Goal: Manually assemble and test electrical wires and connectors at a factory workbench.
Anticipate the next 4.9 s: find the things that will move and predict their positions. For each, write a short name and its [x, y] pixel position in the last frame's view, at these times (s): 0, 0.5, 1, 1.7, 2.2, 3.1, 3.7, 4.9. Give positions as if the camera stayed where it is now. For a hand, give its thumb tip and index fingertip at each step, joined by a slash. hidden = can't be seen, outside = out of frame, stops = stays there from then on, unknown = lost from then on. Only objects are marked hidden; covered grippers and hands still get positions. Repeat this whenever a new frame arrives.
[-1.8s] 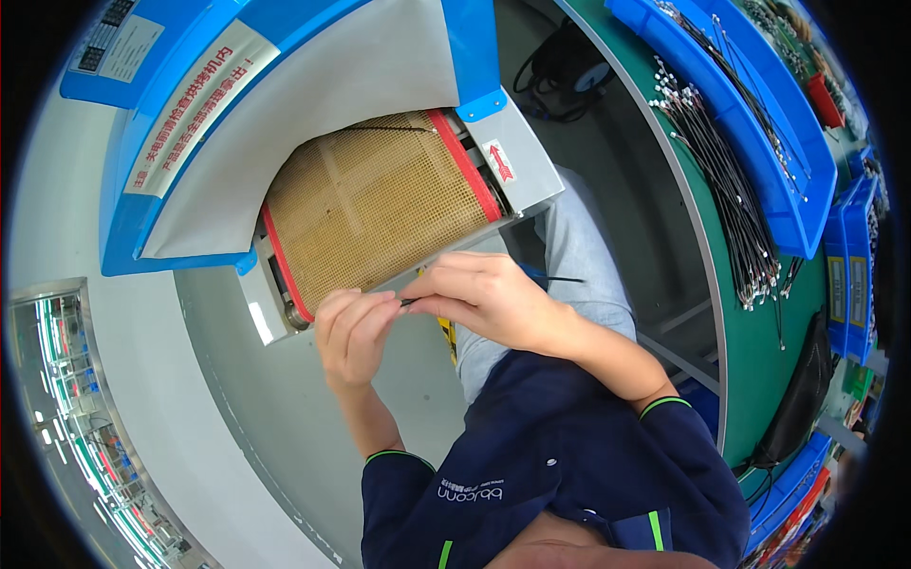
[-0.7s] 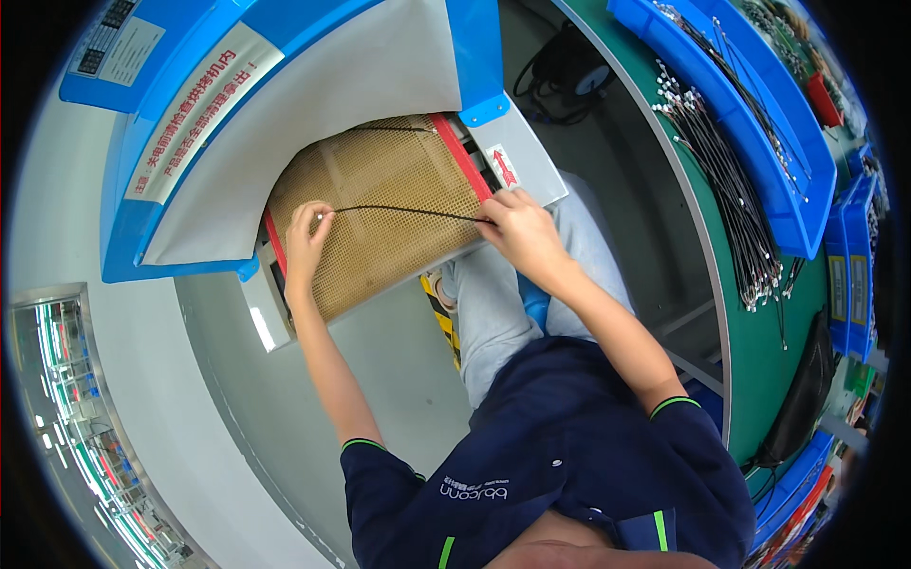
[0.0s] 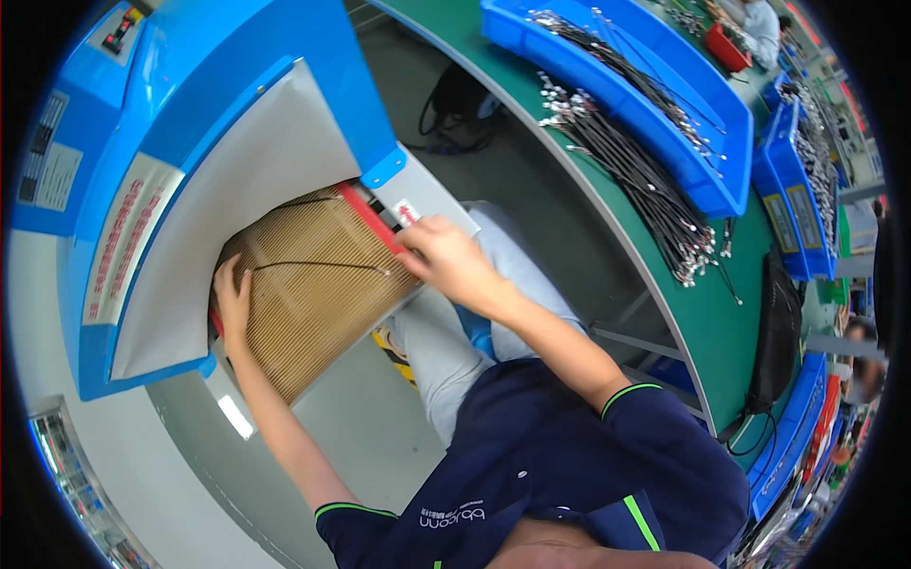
black cable with white connectors: [316, 263] [341, 256] stops
black cable with white connectors: hidden [669, 196] [591, 280] [540, 307] [541, 312] [471, 300] [461, 315] [340, 282]
left hand: [246, 272]/[237, 255] [340, 324]/[332, 305] [464, 322]/[448, 295] [450, 334]/[449, 327] [450, 339]/[451, 333] [358, 354]/[353, 350] [347, 367]/[342, 364] [272, 300]/[269, 298]
right hand: [408, 257]/[408, 241] [665, 197]/[670, 192] [574, 291]/[568, 281] [519, 315]/[517, 309] [515, 323]/[514, 316] [566, 273]/[564, 265] [554, 285]/[558, 277] [413, 283]/[417, 279]

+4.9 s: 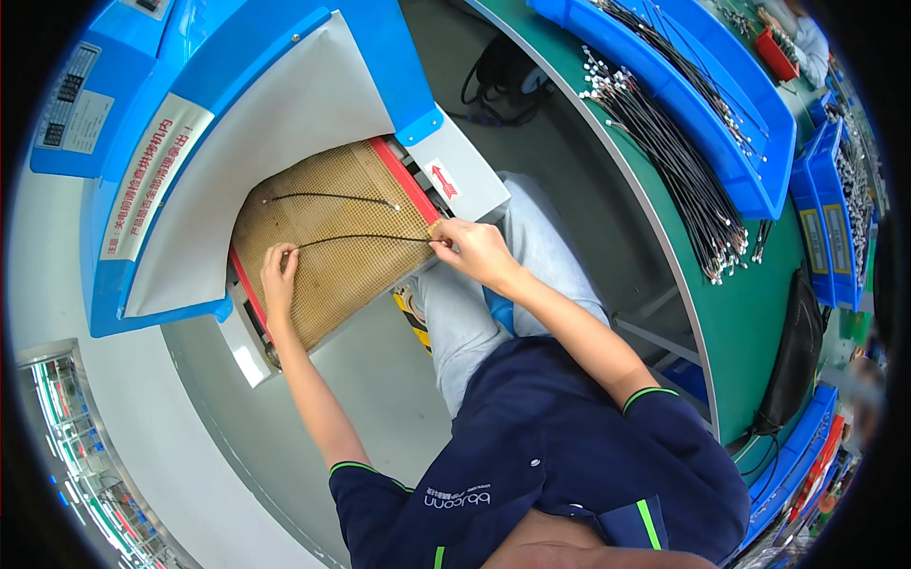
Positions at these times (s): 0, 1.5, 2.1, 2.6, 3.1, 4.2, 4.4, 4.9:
black cable with white connectors: [363, 236] [377, 210] stops
black cable with white connectors: hidden [584, 264] [534, 277] [532, 286] [532, 287] [541, 284] [532, 281] [481, 262]
left hand: [294, 251]/[291, 249] [457, 273]/[438, 242] [466, 310]/[459, 301] [479, 316]/[472, 305] [482, 307]/[474, 296] [480, 304]/[480, 296] [469, 300]/[469, 292] [373, 307]/[368, 304]
right hand: [437, 244]/[442, 240] [575, 271]/[577, 261] [507, 296]/[497, 286] [499, 311]/[496, 300] [502, 308]/[490, 298] [511, 294]/[510, 287] [513, 296]/[509, 284] [572, 255]/[569, 240]

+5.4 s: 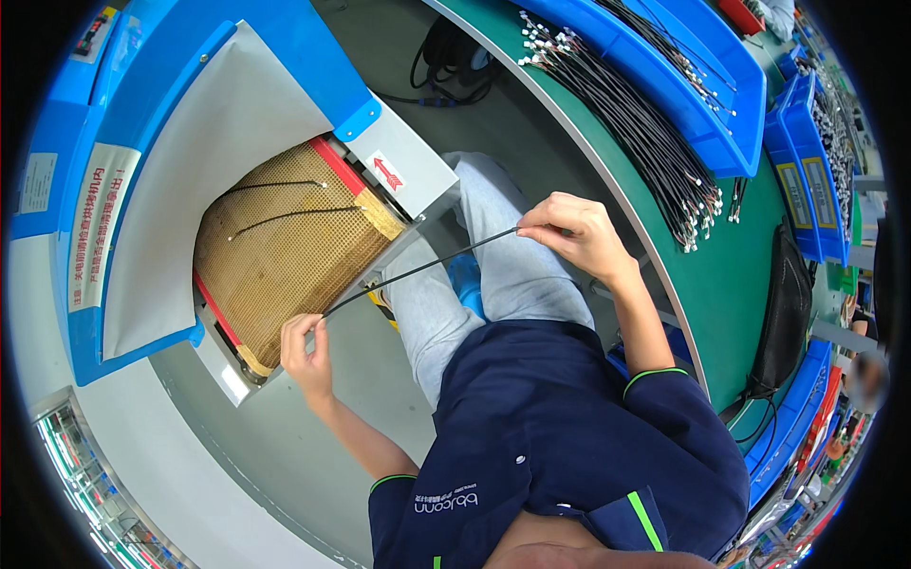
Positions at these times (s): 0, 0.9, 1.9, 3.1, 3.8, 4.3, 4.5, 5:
black cable with white connectors: [424, 266] [375, 268] [301, 228] stops
black cable with white connectors: hidden hidden hidden [489, 261] [495, 260] [461, 253] [447, 254] [432, 264]
left hand: [319, 320]/[314, 319] [294, 303]/[289, 301] [266, 283]/[254, 268] [433, 294]/[430, 286] [427, 295]/[428, 286] [367, 305]/[363, 297] [344, 310]/[339, 304] [335, 318]/[329, 314]
right hand: [523, 234]/[524, 226] [486, 250]/[485, 246] [636, 169]/[648, 161] [457, 285]/[441, 274] [463, 279]/[460, 268] [512, 246]/[513, 236] [534, 233]/[530, 223] [530, 228]/[528, 219]

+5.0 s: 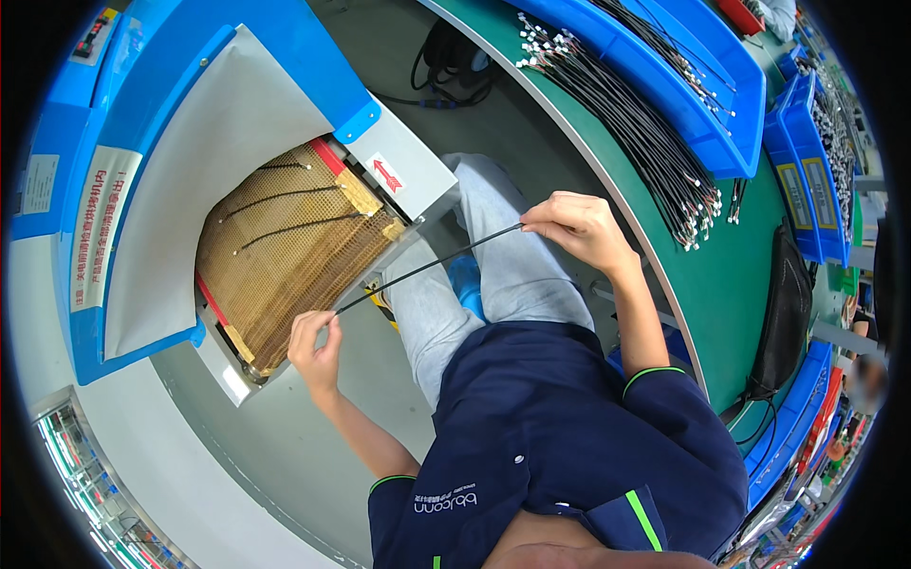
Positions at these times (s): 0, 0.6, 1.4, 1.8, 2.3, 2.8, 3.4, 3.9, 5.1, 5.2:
black cable with white connectors: [430, 265] [410, 277] [371, 289] [312, 268] [313, 244] [303, 235] stops
black cable with white connectors: hidden hidden hidden hidden hidden hidden [657, 102] [662, 108] [475, 251] [460, 253]
left hand: [334, 318]/[329, 314] [327, 327]/[321, 323] [316, 327]/[311, 323] [274, 278]/[270, 276] [255, 265]/[244, 253] [349, 299]/[351, 291] [375, 307]/[379, 301] [386, 280]/[382, 259] [376, 288]/[379, 283] [358, 295]/[361, 293]
right hand: [528, 229]/[526, 221] [523, 243]/[526, 235] [513, 255]/[516, 247] [431, 245]/[434, 237] [418, 236]/[413, 213] [641, 122]/[648, 110] [682, 113]/[687, 111] [677, 142]/[681, 129] [526, 258]/[516, 241] [543, 247]/[535, 232]

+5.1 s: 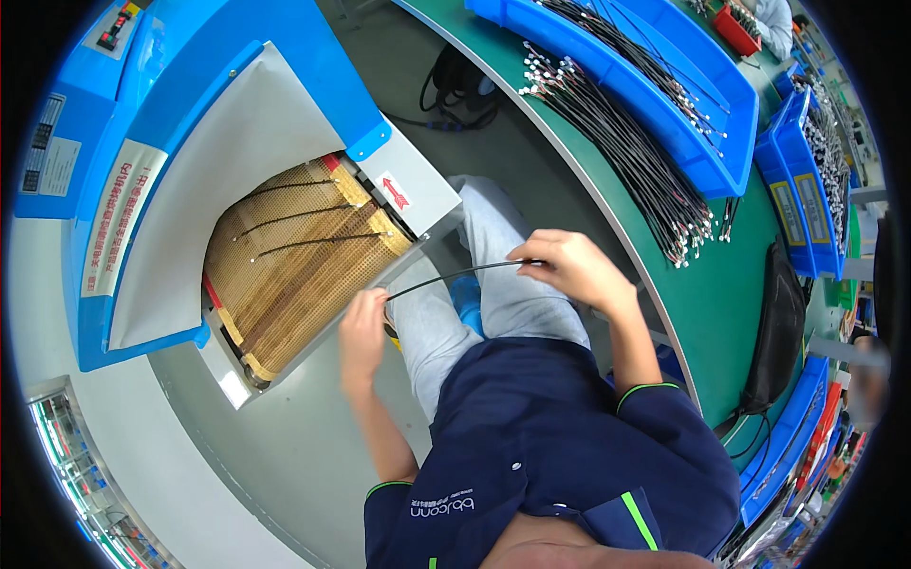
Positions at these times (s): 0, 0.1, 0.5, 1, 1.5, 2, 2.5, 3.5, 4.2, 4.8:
black cable with white connectors: [477, 267] [463, 269] [490, 270] [481, 280] [481, 282] [487, 278] [466, 269] [437, 277] [339, 254] [341, 238]
left hand: [381, 299]/[384, 295] [364, 305]/[366, 303] [422, 301]/[422, 296] [430, 310]/[430, 307] [432, 307]/[425, 297] [428, 313]/[426, 305] [386, 318]/[381, 313] [344, 334]/[339, 330] [274, 281]/[270, 277] [299, 294]/[289, 279]
right hand: [526, 275]/[517, 259] [542, 265]/[534, 251] [470, 293]/[454, 284] [455, 308]/[446, 301] [449, 304]/[448, 296] [459, 305]/[456, 294] [508, 264]/[500, 252] [526, 258]/[529, 249] [413, 268]/[410, 249] [637, 199]/[646, 197]

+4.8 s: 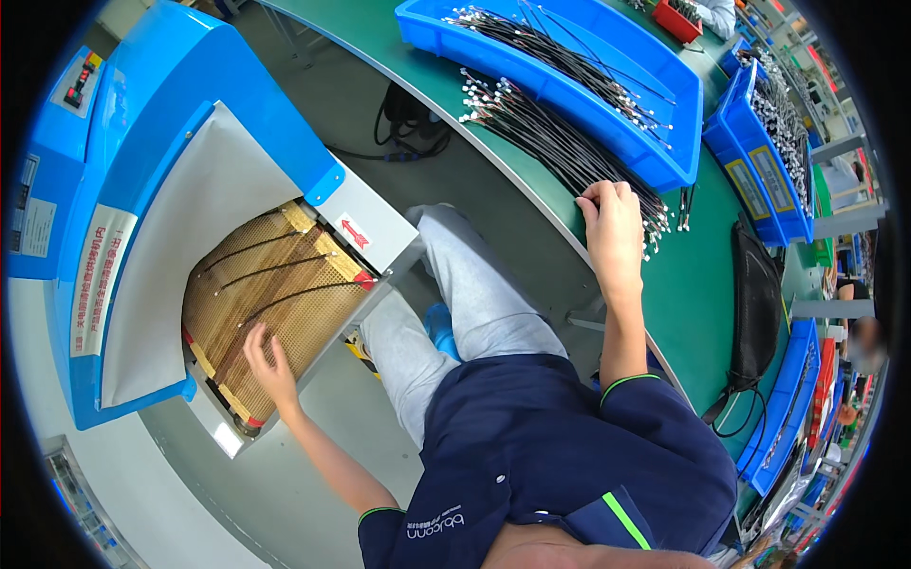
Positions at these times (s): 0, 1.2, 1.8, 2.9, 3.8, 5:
black cable with white connectors: hidden [632, 158] [459, 272] [454, 305] [405, 294] [393, 316]
left hand: [272, 339]/[261, 325] [358, 319]/[350, 300] [364, 324]/[363, 316] [413, 332]/[405, 323] [326, 353]/[321, 349] [311, 373]/[306, 371]
right hand: [584, 200]/[593, 197] [636, 178]/[643, 169] [494, 273]/[495, 262] [428, 329]/[426, 317] [479, 268]/[477, 257] [477, 277]/[475, 271]

